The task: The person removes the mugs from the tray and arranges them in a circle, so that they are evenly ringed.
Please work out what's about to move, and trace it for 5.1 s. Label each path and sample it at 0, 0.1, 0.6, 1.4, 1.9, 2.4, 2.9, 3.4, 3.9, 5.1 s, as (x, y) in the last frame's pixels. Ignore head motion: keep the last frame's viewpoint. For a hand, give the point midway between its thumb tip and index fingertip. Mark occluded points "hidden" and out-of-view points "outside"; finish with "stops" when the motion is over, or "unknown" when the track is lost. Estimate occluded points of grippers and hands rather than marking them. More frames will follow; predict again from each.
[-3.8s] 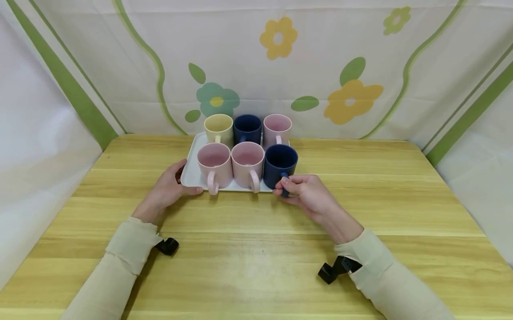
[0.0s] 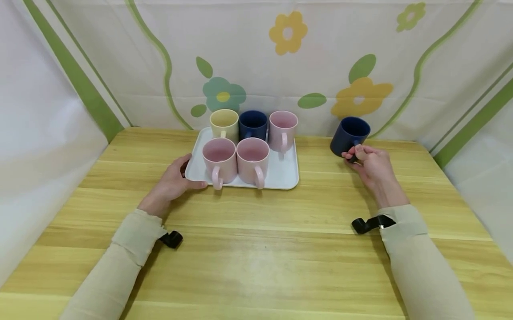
pink mug: (252, 160) (252, 160) (252, 160) (252, 160) (252, 160) (252, 160) (252, 160) (252, 161) (259, 162) (276, 140)
right hand: (355, 147) (355, 146) (355, 144) (338, 132) (301, 150) (278, 167) (265, 178) (261, 181) (267, 178) (276, 159)

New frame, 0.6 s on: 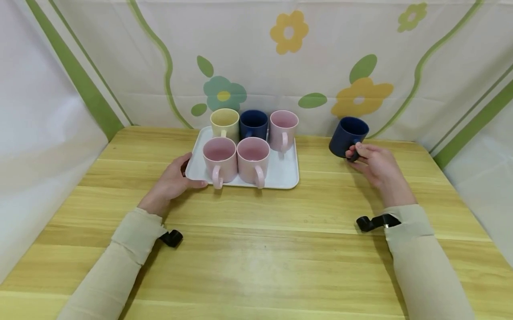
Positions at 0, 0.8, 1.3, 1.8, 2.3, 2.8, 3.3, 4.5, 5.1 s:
pink mug: (253, 160) (253, 160) (253, 160) (253, 160) (253, 160) (253, 160) (259, 161) (276, 140) (321, 131)
right hand: (355, 145) (339, 132) (302, 150) (279, 167) (265, 178) (261, 181) (267, 178) (277, 159) (302, 141)

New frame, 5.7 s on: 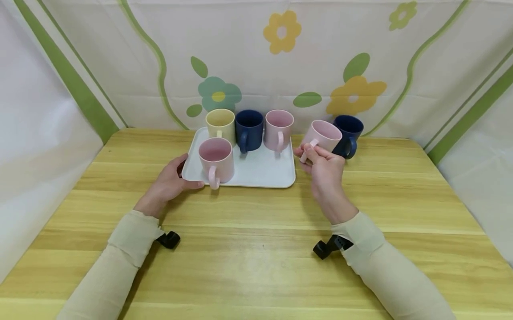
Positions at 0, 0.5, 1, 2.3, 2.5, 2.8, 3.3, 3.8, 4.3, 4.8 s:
right hand: (305, 142) (304, 145) (296, 149) (301, 147) (308, 150) (301, 155) (254, 168) (223, 179) (212, 180) (212, 180)

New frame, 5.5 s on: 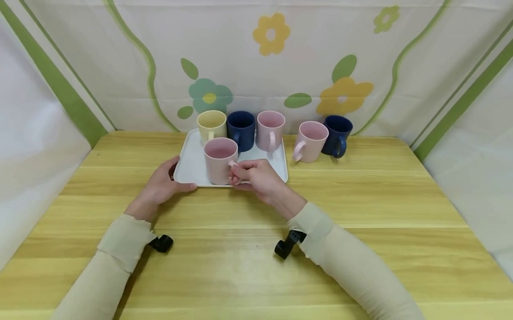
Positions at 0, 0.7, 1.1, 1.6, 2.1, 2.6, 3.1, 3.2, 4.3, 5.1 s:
pink mug: (221, 161) (251, 155) (269, 152) (298, 157) (342, 157) (369, 156) (369, 154) (368, 154) (364, 148) (361, 146)
right hand: (228, 170) (266, 167) (288, 167) (323, 172) (371, 174) (398, 173) (395, 168) (393, 167) (387, 155) (388, 145)

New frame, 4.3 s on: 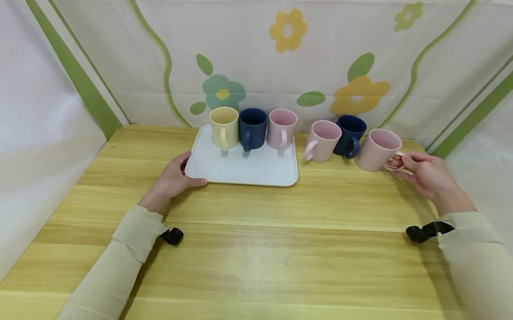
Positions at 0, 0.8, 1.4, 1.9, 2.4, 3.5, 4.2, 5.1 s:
pink mug: (282, 129) (282, 129) (282, 129) (282, 129) (282, 129) (281, 131) (279, 137) (303, 142)
right hand: (402, 157) (404, 147) (386, 123) (325, 126) (295, 135) (274, 139) (279, 140) (308, 156)

